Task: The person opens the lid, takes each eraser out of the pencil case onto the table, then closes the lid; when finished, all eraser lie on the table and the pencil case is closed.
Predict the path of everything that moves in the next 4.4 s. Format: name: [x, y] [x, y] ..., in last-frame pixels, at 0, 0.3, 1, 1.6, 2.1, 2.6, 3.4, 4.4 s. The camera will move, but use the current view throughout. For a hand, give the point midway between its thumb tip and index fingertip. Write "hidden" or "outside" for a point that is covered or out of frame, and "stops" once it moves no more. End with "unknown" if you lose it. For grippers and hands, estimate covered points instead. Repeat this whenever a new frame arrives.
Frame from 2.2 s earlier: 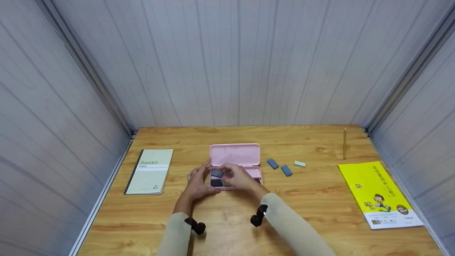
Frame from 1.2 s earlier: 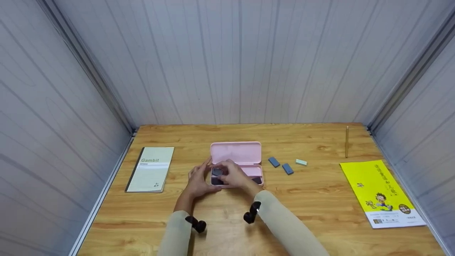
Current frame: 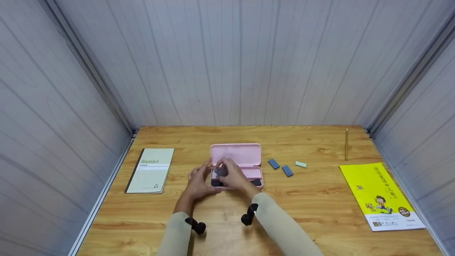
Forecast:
blue-gray eraser: [220, 171] [222, 167] [227, 168] [250, 166] [273, 164] [291, 167] [302, 172] [301, 173]
right hand: [216, 171] [218, 167] [222, 167] [246, 165] [268, 162] [286, 164] [298, 172] [292, 172]

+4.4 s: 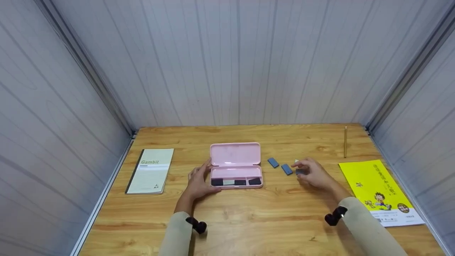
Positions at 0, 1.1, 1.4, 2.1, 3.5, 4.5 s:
black eraser: [255, 181] [255, 181] [255, 181] [255, 182] [256, 181] [259, 173]
right hand: [292, 170] [261, 181] [255, 181] [255, 183] [250, 181] [254, 172]

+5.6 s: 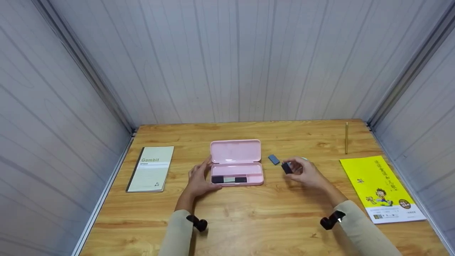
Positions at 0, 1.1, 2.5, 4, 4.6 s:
black eraser: [287, 168] [299, 176] hidden [297, 178] [297, 178]
right hand: [283, 168] [294, 175] [269, 178] [239, 182] [237, 181]

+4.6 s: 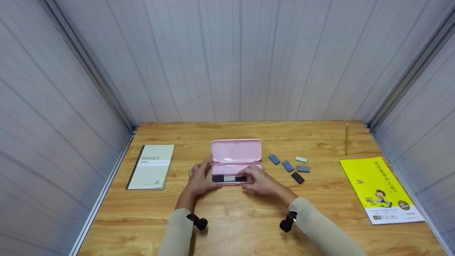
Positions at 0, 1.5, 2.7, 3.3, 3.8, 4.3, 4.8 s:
black eraser: [241, 178] [242, 176] [237, 177] [238, 174] [241, 172] [258, 170] [277, 161]
right hand: [237, 180] [238, 177] [233, 177] [234, 174] [236, 172] [252, 169] [272, 160]

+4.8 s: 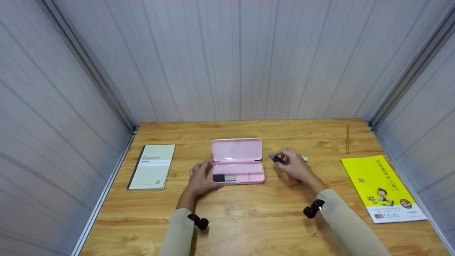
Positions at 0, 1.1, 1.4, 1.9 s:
black eraser: [278, 160] [284, 153] stops
right hand: [272, 159] [278, 151] [278, 151] [276, 155]

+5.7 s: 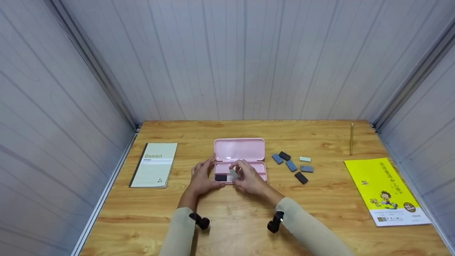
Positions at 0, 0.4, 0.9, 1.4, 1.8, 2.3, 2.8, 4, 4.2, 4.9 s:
pale green eraser: [233, 174] [234, 172] [241, 172] [260, 168] [272, 165] [281, 167] [282, 170] stops
right hand: [230, 173] [229, 171] [237, 171] [256, 166] [268, 163] [277, 166] [277, 169] [270, 170] [264, 171] [238, 174]

